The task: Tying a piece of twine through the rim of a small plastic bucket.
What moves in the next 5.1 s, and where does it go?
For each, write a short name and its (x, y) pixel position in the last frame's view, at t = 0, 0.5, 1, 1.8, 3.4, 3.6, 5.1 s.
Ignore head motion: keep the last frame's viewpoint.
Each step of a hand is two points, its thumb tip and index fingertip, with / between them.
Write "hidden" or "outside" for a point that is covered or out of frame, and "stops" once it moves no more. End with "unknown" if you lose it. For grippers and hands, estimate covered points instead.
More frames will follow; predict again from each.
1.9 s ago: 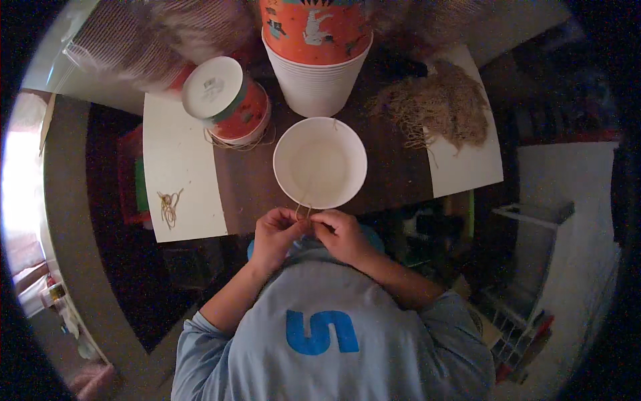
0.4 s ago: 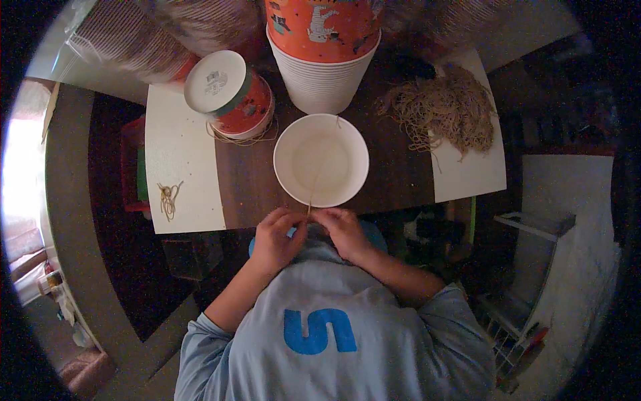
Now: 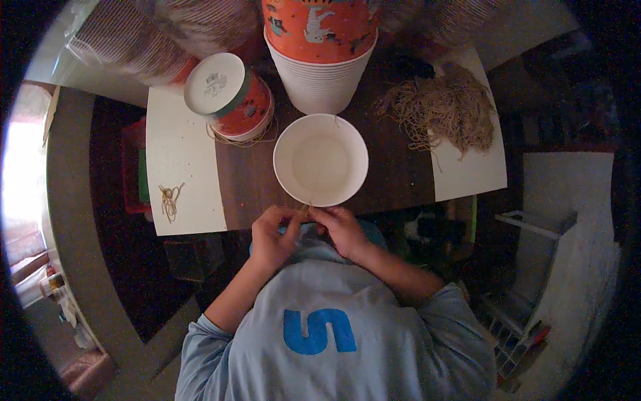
orange printed bucket with white inside: (320, 160) (315, 157) (304, 161) (292, 169) (231, 97) (222, 95) (222, 95)
orange printed bucket with white inside: (320, 26) (320, 26) (320, 26) (320, 26) (320, 26) (315, 6) (335, 169)
left hand: (298, 219)/(296, 215) (296, 214)/(298, 215) (292, 214)/(290, 211) (290, 220)/(291, 219) (239, 138)/(219, 116) (264, 148)/(241, 127) (297, 169)/(298, 147)
right hand: (313, 210)/(306, 212) (317, 206)/(312, 203) (304, 215)/(302, 205) (304, 203)/(309, 189) (269, 124)/(269, 105) (327, 32)/outside (360, 149)/(351, 152)

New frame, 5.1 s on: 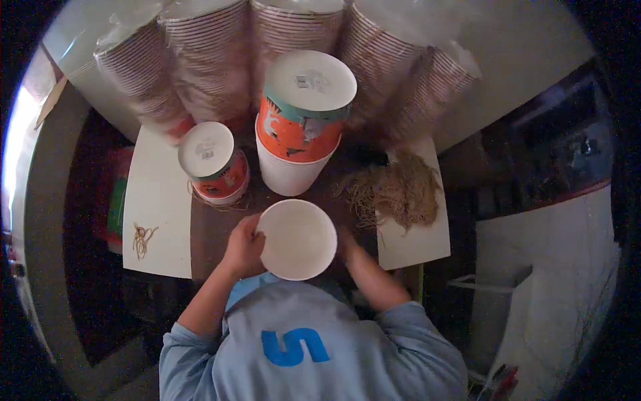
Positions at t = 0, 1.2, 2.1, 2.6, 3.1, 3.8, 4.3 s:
orange printed bucket with white inside: (297, 240) (276, 254) (276, 254) (276, 254) (297, 250) stops
piece of brown twine: hidden (302, 260) (279, 303) (297, 283) (327, 251) (275, 239) (270, 236)
left hand: (265, 236)/(268, 218) (297, 265)/(298, 263) (273, 314)/(271, 309) (274, 277)/(278, 267) (277, 227)/(279, 221) (264, 253)/(259, 240) (264, 253)/(259, 241)
right hand: (321, 224)/(313, 225) (312, 260)/(308, 255) (289, 307)/(287, 303) (299, 284)/(301, 282) (325, 253)/(327, 250) (276, 241)/(278, 241) (272, 237)/(274, 237)

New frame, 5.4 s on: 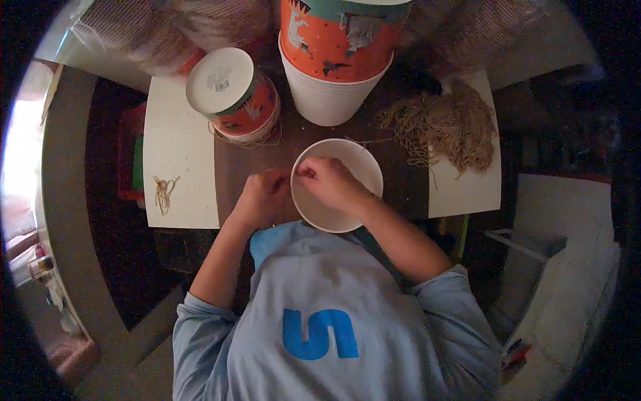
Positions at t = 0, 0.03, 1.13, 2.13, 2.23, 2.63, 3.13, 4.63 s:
orange printed bucket with white inside: (338, 185) (338, 185) (306, 155) (297, 151) (297, 151) (297, 151) (275, 155) (269, 154)
piece of brown twine: (295, 173) (296, 173) (297, 215) (288, 205) stops
left hand: (285, 184)/(291, 177) (286, 184)/(291, 178) (281, 201)/(291, 212) (292, 222)/(291, 217) (292, 223)/(291, 214) (286, 221)/(285, 201) (287, 211)/(288, 210) (284, 215)/(281, 205)
right hand: (305, 178)/(305, 173) (308, 177)/(309, 172) (339, 217)/(333, 211) (293, 213)/(296, 208) (296, 213)/(298, 208) (294, 216)/(296, 212) (297, 205)/(298, 200) (293, 201)/(286, 204)

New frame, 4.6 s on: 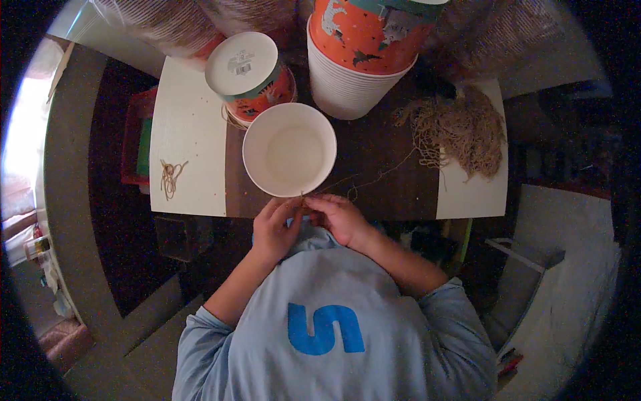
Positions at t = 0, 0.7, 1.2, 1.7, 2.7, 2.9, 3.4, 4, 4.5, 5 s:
orange printed bucket with white inside: (289, 149) (289, 149) (290, 150) (288, 150) (286, 162) (300, 167) (329, 148) stops
piece of brown twine: (302, 199) (300, 201) (299, 200) (301, 197) (305, 216) (298, 214) (274, 201) (299, 209) (304, 211) (302, 205)
left hand: (299, 212)/(298, 201) (296, 210)/(295, 203) (293, 207)/(292, 203) (293, 206)/(293, 204) (291, 236)/(296, 236) (260, 239)/(263, 233) (243, 221)/(246, 226) (283, 207)/(300, 228) (298, 223)/(304, 234) (290, 200)/(303, 214)
right hand: (310, 198)/(303, 201) (306, 198)/(298, 197) (307, 197)/(307, 192) (313, 193)/(317, 185) (315, 205)/(313, 201) (340, 198)/(340, 193) (337, 200)/(333, 153) (320, 198)/(320, 194) (308, 236)/(290, 192) (313, 208)/(309, 202)

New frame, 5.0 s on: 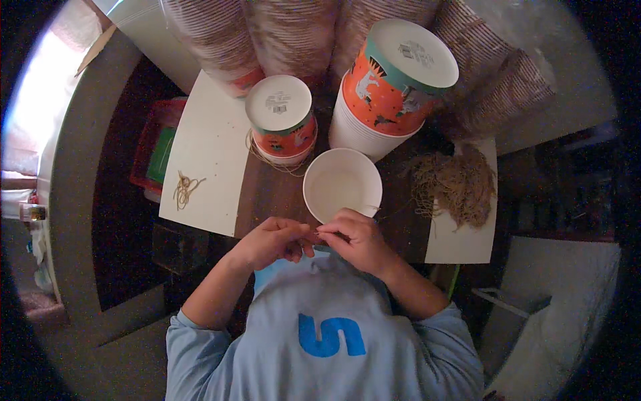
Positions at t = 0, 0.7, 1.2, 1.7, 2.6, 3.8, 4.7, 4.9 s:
orange printed bucket with white inside: (343, 187) (343, 187) (335, 193) (330, 218) (329, 219) (338, 210) (338, 211) (343, 208)
piece of brown twine: (317, 233) (326, 220) (364, 209) (357, 237) (359, 233) (357, 207) (300, 225) (298, 228)
left hand: (307, 226)/(316, 241) (320, 223)/(321, 222) (304, 178)/(307, 162) (305, 192)/(308, 183) (298, 197)/(295, 189) (289, 213)/(293, 205) (292, 219)/(293, 214) (287, 234)/(289, 232)
right hand: (326, 236)/(323, 230) (334, 225)/(334, 218) (362, 180)/(364, 179) (365, 208)/(368, 207) (357, 201)/(361, 200) (308, 206)/(310, 206) (305, 221)/(309, 211) (323, 249)/(326, 236)

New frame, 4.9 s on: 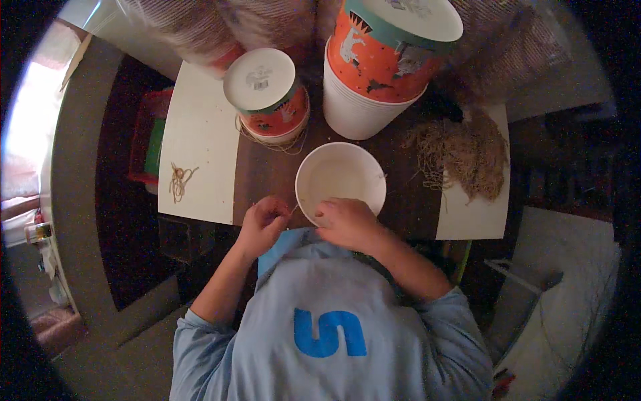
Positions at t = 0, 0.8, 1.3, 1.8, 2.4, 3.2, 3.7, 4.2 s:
orange printed bucket with white inside: (340, 184) (342, 171) (342, 171) (342, 171) (342, 171) (337, 149) (337, 151) (334, 154)
piece of brown twine: (294, 209) (302, 194) (299, 194) (302, 190) (316, 197) (316, 190) (316, 192) (319, 200)
left hand: (283, 216)/(285, 214) (301, 206)/(301, 200) (295, 203)/(295, 200) (295, 198)/(292, 195) (311, 203)/(308, 197) (309, 188)/(309, 189) (316, 197)/(315, 195) (316, 209)/(313, 202)
right hand: (321, 228)/(324, 215) (307, 181)/(311, 174) (311, 202)/(309, 197) (314, 199)/(316, 194) (324, 218)/(329, 212) (319, 205)/(320, 195) (328, 201)/(318, 198) (326, 201)/(315, 198)

